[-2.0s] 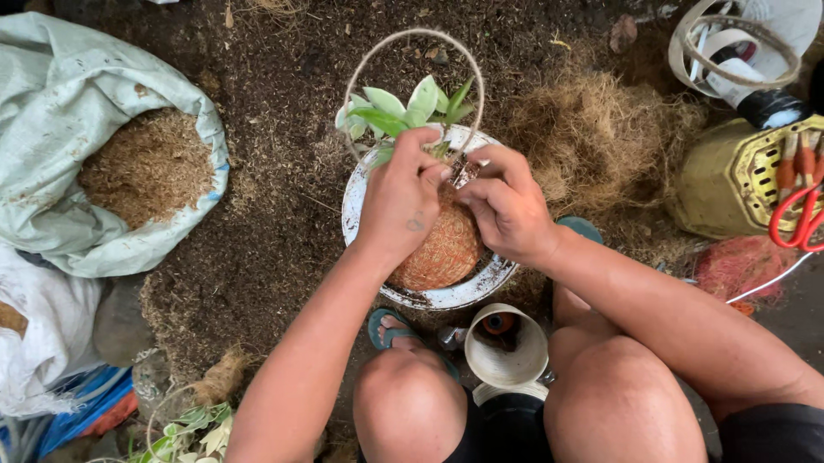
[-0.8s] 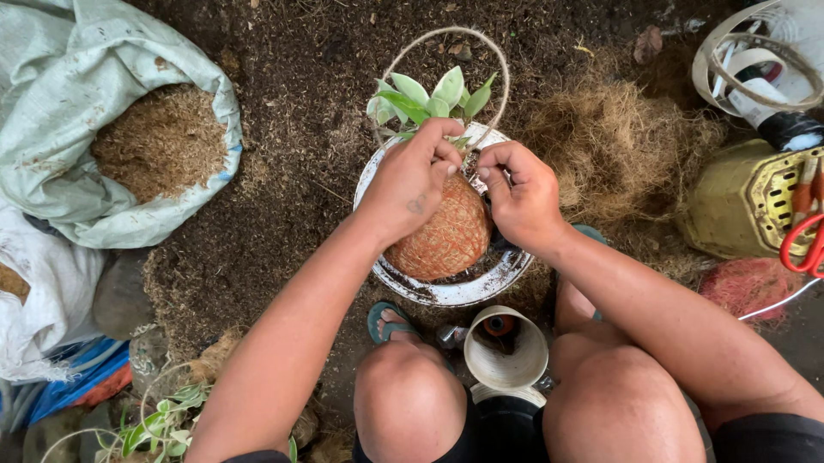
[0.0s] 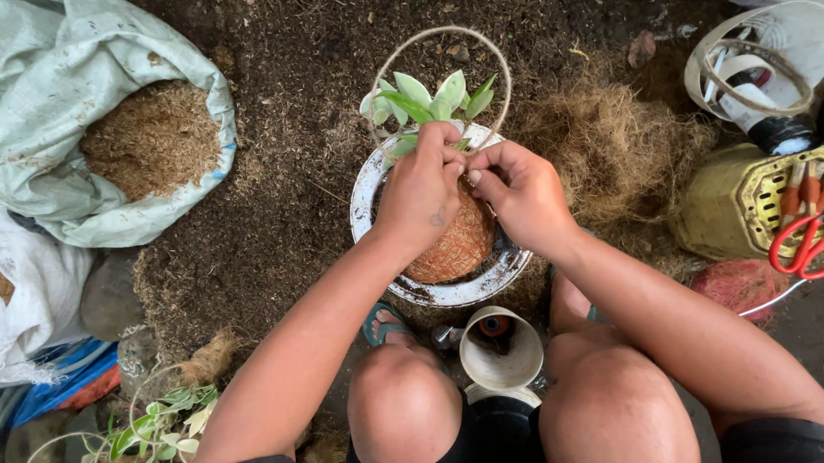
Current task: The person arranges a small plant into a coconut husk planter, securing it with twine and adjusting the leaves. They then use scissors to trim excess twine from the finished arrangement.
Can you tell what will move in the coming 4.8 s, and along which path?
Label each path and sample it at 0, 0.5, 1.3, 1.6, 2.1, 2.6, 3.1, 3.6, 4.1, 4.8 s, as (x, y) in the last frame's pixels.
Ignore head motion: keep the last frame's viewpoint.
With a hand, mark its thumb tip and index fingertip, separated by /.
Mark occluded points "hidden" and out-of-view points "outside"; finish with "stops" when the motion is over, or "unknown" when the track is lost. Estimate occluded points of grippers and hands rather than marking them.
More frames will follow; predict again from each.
left hand: (454, 164)/(451, 137) (454, 165)/(450, 138) (451, 166)/(449, 142) (453, 166)/(449, 142) (453, 170)/(454, 151) (451, 182)/(459, 175) (480, 199)/(466, 179) (457, 169)/(453, 170) (451, 168)/(450, 168) (446, 180)/(440, 173)
right hand: (473, 173)/(473, 168) (474, 165)/(478, 156) (468, 171)/(472, 159) (467, 173)/(474, 164) (467, 179)/(464, 182) (472, 187)/(467, 189) (475, 179)/(469, 183) (481, 180)/(474, 173) (482, 175)/(492, 158) (482, 182)/(495, 157)

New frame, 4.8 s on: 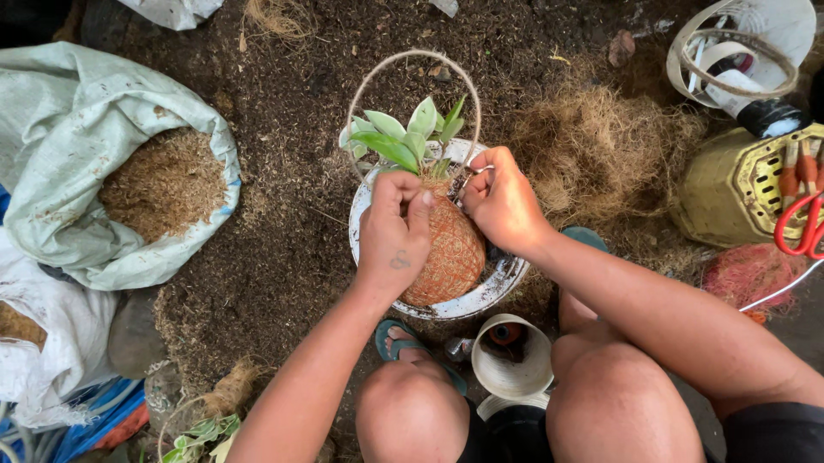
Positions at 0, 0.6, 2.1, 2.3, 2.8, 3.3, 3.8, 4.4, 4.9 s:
coconut husk ball planter with plant and twine loop: (447, 248) (427, 249) (365, 306) (401, 295) (383, 261) (375, 235) (369, 235) (388, 241) (391, 223)
left hand: (424, 196)/(417, 190) (386, 251)/(378, 233) (375, 403)/(279, 315) (282, 399)/(279, 289) (284, 301)/(322, 230) (254, 267)/(324, 199) (246, 269)/(298, 200) (261, 249)/(314, 184) (288, 226)/(328, 180)
right hand: (463, 194)/(474, 170) (424, 275)/(442, 214) (416, 298)/(419, 201) (466, 290)/(444, 180) (429, 275)/(421, 169) (431, 249)/(435, 149) (409, 213)/(405, 151) (435, 190)/(435, 116) (429, 143)/(383, 119)

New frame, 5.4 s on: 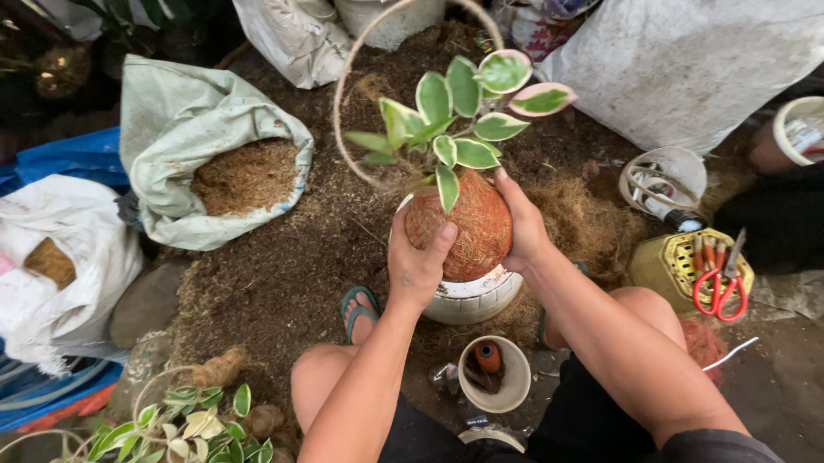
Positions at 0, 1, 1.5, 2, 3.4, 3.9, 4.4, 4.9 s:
coconut husk ball planter with plant and twine loop: (461, 223) (413, 244) (366, 236) (402, 251) (419, 319) (456, 226) (412, 173) (368, 173)
red-handled scissors: (725, 275) (725, 275) (725, 275) (725, 275) (777, 337) (545, 234) (511, 194) (468, 223)
left hand: (455, 226)/(421, 195) (361, 214)/(384, 200) (297, 224)/(329, 200) (366, 224)/(378, 201) (391, 262)/(422, 264) (378, 196)/(397, 183) (369, 206)/(366, 163) (340, 201)/(329, 157)
right hand: (503, 172)/(467, 179) (513, 183)/(500, 186) (492, 246)/(507, 240) (756, 242)/(759, 240) (772, 287)/(772, 264) (530, 232)/(487, 219) (459, 218)/(482, 191) (448, 240)/(457, 217)

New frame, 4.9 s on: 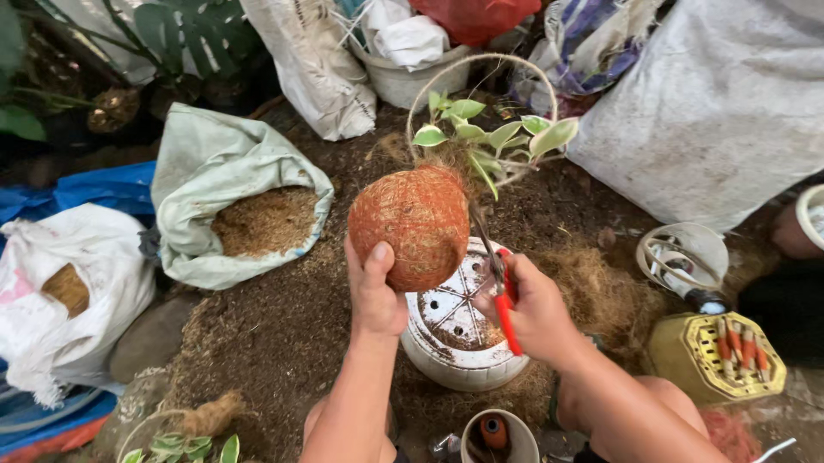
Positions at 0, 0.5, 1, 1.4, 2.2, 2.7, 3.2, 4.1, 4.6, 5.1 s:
coconut husk ball planter with plant and twine loop: (409, 226) (375, 242) (381, 242) (387, 243) (396, 245) (399, 249) (402, 250) stops
left hand: (384, 252)/(372, 206) (345, 246)/(334, 221) (369, 260)/(327, 220) (370, 258)/(337, 219) (382, 267)/(343, 219) (382, 271)/(352, 221) (392, 271)/(351, 224) (400, 273)/(356, 222) stops
right hand: (478, 296)/(488, 273) (493, 289)/(484, 295) (485, 291)/(491, 312) (477, 295)/(488, 300) (478, 297)/(502, 280) (480, 298)/(504, 274) (481, 295)/(506, 275) (484, 295)/(514, 284) (486, 293)/(514, 274) (487, 294)/(512, 292)

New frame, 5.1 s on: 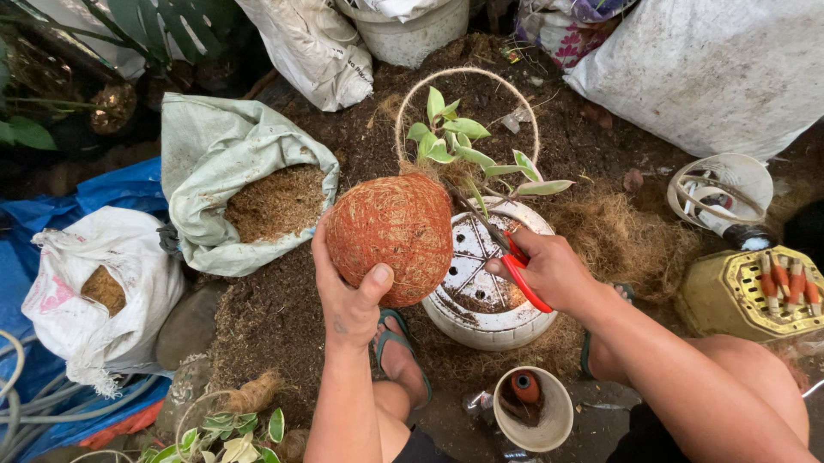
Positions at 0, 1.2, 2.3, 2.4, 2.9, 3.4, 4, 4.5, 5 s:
red-handled scissors: (506, 250) (515, 251) (509, 243) (512, 245) (511, 246) (515, 255) (532, 238) (519, 256) (513, 257)
left hand: (382, 270)/(333, 210) (387, 267)/(332, 210) (397, 273)/(337, 211) (403, 274)/(339, 211) (402, 282)/(339, 210) (417, 290)/(343, 211) (403, 279)/(341, 211) (381, 263)/(334, 212) (395, 269)/(342, 213)
right hand: (488, 268)/(517, 261) (508, 267)/(514, 273) (493, 271)/(518, 234) (492, 269)/(519, 238) (493, 272)/(523, 250) (496, 272)/(521, 260) (523, 257)/(522, 263) (512, 273)/(520, 281) (504, 273)/(516, 279)

